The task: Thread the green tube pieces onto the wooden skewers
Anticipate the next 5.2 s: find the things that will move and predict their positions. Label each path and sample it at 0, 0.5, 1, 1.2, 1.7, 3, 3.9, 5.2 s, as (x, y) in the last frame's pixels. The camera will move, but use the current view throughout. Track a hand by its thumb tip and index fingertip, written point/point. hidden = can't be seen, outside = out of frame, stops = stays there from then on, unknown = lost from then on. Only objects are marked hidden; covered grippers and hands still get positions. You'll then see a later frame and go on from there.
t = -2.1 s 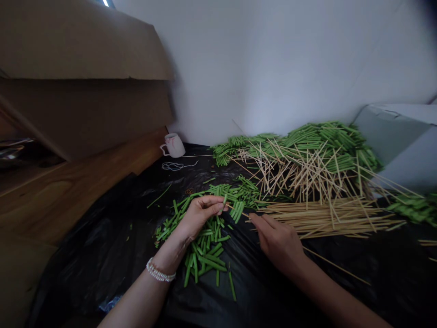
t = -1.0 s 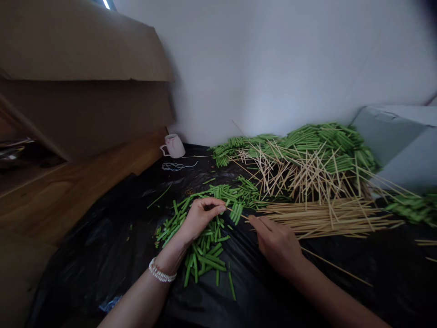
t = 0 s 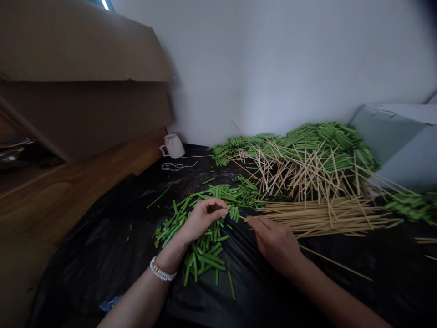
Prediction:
green tube piece: hidden hidden hidden (215, 217) (215, 196) (225, 203) (224, 204) (221, 208)
left hand: (230, 212)/(228, 211) (231, 213)/(228, 213) (218, 207)/(219, 209) (212, 215)/(221, 214) (217, 200)/(218, 196) (225, 207)/(225, 204) stops

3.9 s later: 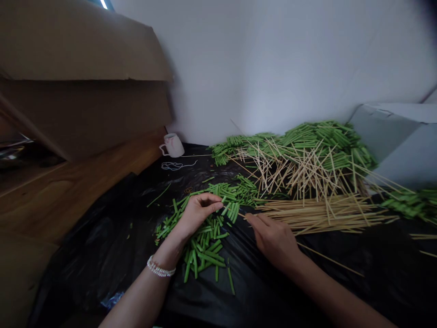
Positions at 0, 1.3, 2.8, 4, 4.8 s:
green tube piece: (223, 202) (220, 206) (230, 210) stops
left hand: (225, 205)/(222, 202) (224, 202)/(223, 203) (230, 210)/(228, 210) (231, 212)/(228, 212) (229, 208)/(227, 207)

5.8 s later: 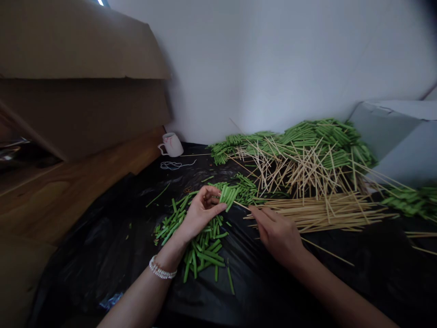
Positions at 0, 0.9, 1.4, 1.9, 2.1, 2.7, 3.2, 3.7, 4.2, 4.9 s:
left hand: (227, 205)/(220, 195) (221, 199)/(222, 196) (214, 193)/(213, 192) (215, 193)/(213, 193) (215, 194)/(213, 195) (219, 197)/(214, 190) (215, 193)/(212, 186) (212, 192)/(211, 185) (216, 195)/(215, 189) (216, 196)/(215, 190)
right hand: (259, 217)/(249, 207) (259, 220)/(249, 210) (261, 219)/(250, 208) (261, 219)/(249, 208) (261, 218)/(249, 208) (257, 221)/(246, 213) stops

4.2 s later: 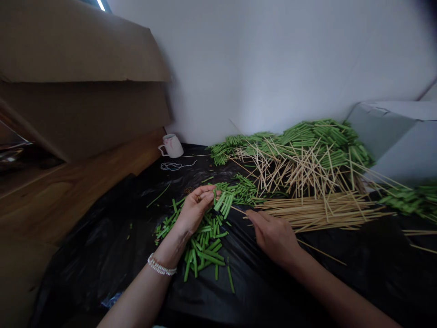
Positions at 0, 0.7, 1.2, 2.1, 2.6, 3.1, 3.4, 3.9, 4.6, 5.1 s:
left hand: (215, 194)/(215, 188) (216, 195)/(215, 190) (218, 196)/(216, 191) (217, 196)/(215, 191) (216, 194)/(215, 190) (218, 196)/(217, 198) (221, 199)/(218, 196) (223, 203)/(220, 195) stops

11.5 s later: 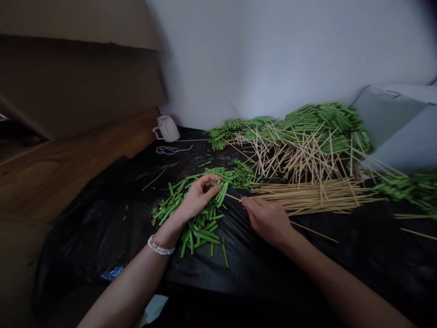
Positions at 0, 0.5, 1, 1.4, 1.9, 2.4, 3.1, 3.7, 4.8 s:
wooden skewer with green pieces: (272, 213) (270, 212) (267, 210) (266, 210) (250, 186) (244, 175) (265, 112) hidden hidden
green tube piece: (218, 185) (218, 185) (212, 184) (210, 185) (196, 170) (185, 164) hidden hidden hidden
left hand: (224, 186)/(224, 181) (224, 186)/(223, 180) (206, 173)/(219, 174) (227, 195)/(223, 187) (210, 176)/(204, 168) (198, 169)/(190, 164) (199, 169)/(189, 158) (198, 169)/(193, 160) (203, 170)/(201, 166)
right hand: (248, 206)/(240, 199) (247, 205)/(240, 199) (249, 204)/(241, 197) (247, 204)/(241, 196) (258, 194)/(252, 186) (276, 187)/(269, 183) (290, 172)/(285, 170) (289, 171)/(285, 164) (269, 187)/(261, 177)

